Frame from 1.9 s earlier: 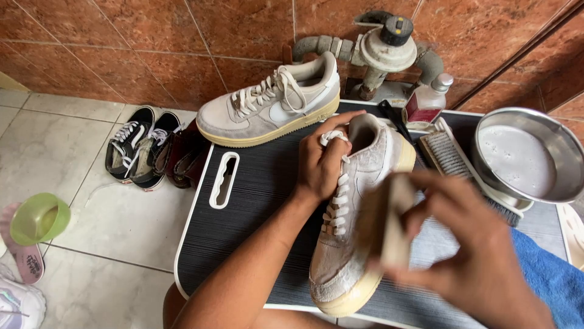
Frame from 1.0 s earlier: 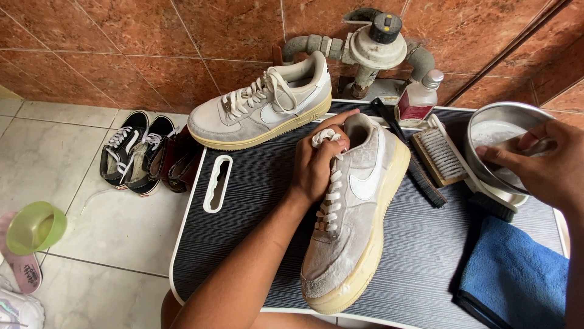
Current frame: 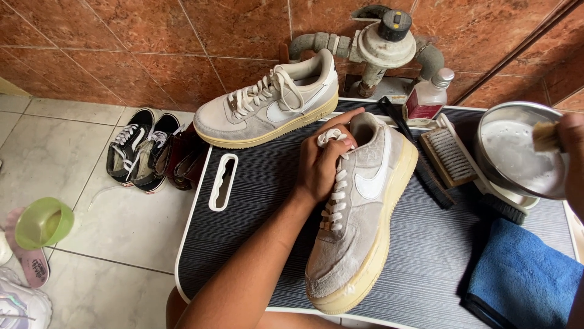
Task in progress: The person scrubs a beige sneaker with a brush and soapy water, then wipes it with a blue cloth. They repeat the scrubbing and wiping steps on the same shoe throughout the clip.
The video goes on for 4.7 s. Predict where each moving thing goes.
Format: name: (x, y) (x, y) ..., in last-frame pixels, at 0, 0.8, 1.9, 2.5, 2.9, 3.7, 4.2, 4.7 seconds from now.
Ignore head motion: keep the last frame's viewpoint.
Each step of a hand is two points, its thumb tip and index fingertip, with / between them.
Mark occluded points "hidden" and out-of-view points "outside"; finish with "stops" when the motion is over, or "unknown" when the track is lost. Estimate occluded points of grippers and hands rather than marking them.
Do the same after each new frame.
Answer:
wooden scrub brush with tan bristles: (549, 137) (393, 150) (386, 161) (402, 148) (394, 158) (394, 164) (398, 169) (405, 176)
left hand: (345, 141)/(363, 124) (350, 141)/(363, 112) (350, 140)/(364, 113) (355, 140)/(369, 113) (353, 140)/(368, 115) (357, 141)/(372, 115) stops
right hand: (573, 114)/(551, 130) (368, 178)/(412, 124) (364, 193)/(410, 169) (375, 175)/(425, 158) (365, 192)/(416, 172) (370, 197)/(418, 176) (377, 201)/(424, 182) (387, 212)/(432, 186)

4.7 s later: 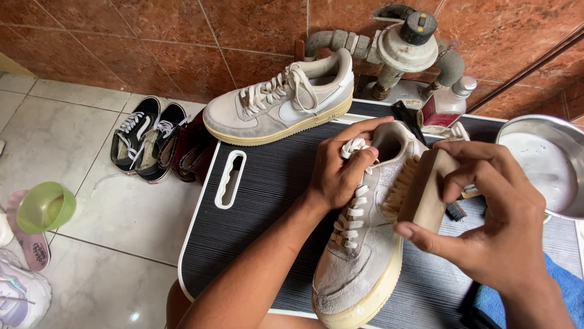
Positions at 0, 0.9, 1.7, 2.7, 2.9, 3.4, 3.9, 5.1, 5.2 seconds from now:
wooden scrub brush with tan bristles: (420, 189) (435, 176) (384, 230) (434, 152) (404, 176) (421, 164) (420, 189) (410, 192) (415, 176)
right hand: (399, 225)/(448, 202) (415, 198)/(462, 192) (359, 282)/(404, 241) (408, 166)/(461, 158) (379, 208)/(431, 178) (384, 190)/(442, 180) (394, 223)/(448, 210) (382, 229)/(437, 207) (380, 210)/(437, 194)

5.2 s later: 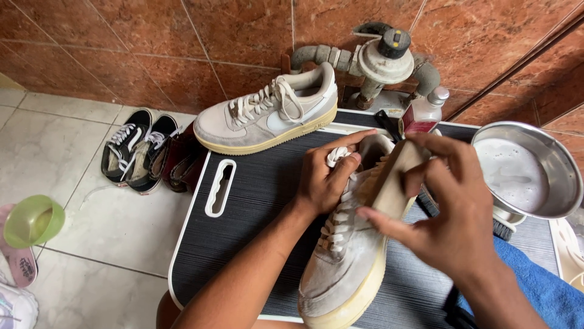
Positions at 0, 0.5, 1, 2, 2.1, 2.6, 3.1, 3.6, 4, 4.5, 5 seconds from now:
beige sneaker with white swoosh: (352, 228) (354, 221) (353, 205) (363, 211) (362, 212) (364, 211) (361, 213) (363, 214) (363, 215) (354, 215) (352, 219)
wooden scrub brush with tan bristles: (392, 178) (390, 218) (392, 259) (383, 278) (403, 224) (379, 277) (377, 286) (379, 284) (419, 206) (398, 216) (402, 176)
left hand: (356, 156)/(373, 132) (344, 145)/(360, 118) (360, 142)/(355, 147) (388, 163)/(369, 169) (387, 162)/(371, 169) (382, 158)/(370, 167) (384, 158)/(369, 170) (386, 158)/(374, 165) (386, 158)/(374, 167) (362, 146)/(372, 122) (373, 151)/(390, 128)
right hand: (362, 212)/(413, 195) (368, 256)/(411, 233) (366, 302)/(412, 274) (378, 325)/(402, 287) (379, 261)/(422, 238) (372, 328)/(409, 292) outside/(409, 314) outside/(400, 309) (388, 239)/(426, 223) (377, 258)/(413, 228) (381, 201)/(428, 180)

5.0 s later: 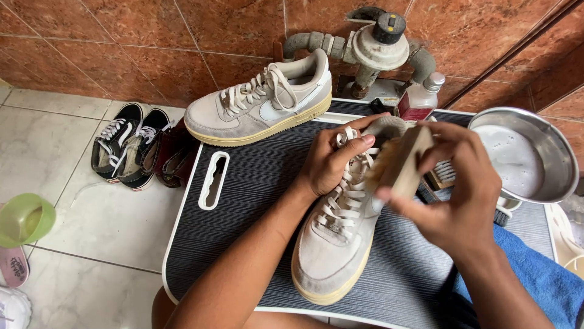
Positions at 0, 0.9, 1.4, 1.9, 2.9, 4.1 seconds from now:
beige sneaker with white swoosh: (349, 210) (336, 202) (336, 199) (333, 196) (335, 204) (339, 207)
wooden scrub brush with tan bristles: (399, 164) (413, 168) (428, 162) (348, 260) (351, 229) (375, 175)
left hand: (369, 140)/(385, 116) (355, 128)/(360, 139) (346, 129)/(341, 146) (344, 128)/(336, 146) (354, 134)/(359, 141) (362, 144)/(374, 127)
right hand: (377, 190)/(425, 168) (395, 187)/(448, 137) (400, 176)/(450, 173) (323, 309)/(376, 214) (326, 275)/(373, 241) (351, 214)/(398, 183)

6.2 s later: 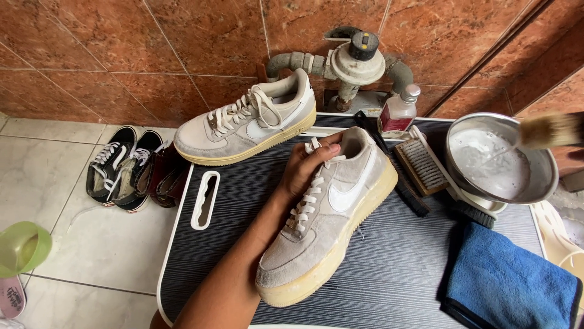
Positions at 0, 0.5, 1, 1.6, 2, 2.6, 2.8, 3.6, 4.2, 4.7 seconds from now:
wooden scrub brush with tan bristles: hidden hidden (518, 154) (524, 158) (390, 169) (348, 196) (361, 177) (368, 214) (394, 180) (411, 158)
left hand: (342, 148)/(355, 147) (341, 149)/(350, 152) (340, 148)/(354, 136) (339, 150)/(356, 135) (341, 154)/(350, 159) (345, 154)/(355, 136) (346, 157)/(355, 133) (342, 154)/(352, 140) stops

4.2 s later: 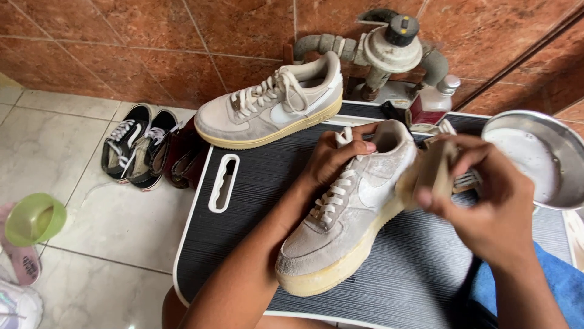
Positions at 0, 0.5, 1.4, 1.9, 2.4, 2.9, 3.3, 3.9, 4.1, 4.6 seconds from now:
beige sneaker with white swoosh: (349, 208) (350, 210) (344, 215) (350, 211) (347, 211) (348, 211) (348, 210) (356, 203) (360, 200) (365, 204)
wooden scrub brush with tan bristles: (427, 175) (447, 154) (359, 210) (442, 161) (411, 187) (387, 187) (387, 183) (377, 255) (397, 199) (369, 276)
left hand: (370, 147)/(381, 127) (373, 149)/(383, 131) (371, 151)/(385, 134) (373, 150)/(384, 130) (372, 150)/(381, 133) (374, 150)/(381, 140) (374, 150)/(373, 154) (362, 129)/(373, 112) (369, 132)/(362, 149) (383, 163)/(380, 113)
right hand: (421, 195)/(455, 178) (418, 152)/(471, 129) (343, 263)/(360, 208) (422, 179)/(460, 180) (389, 217)/(429, 205) (363, 226)/(401, 187) (358, 216)/(404, 189) (353, 312)/(390, 261) (373, 228)/(420, 201) outside/(380, 278)

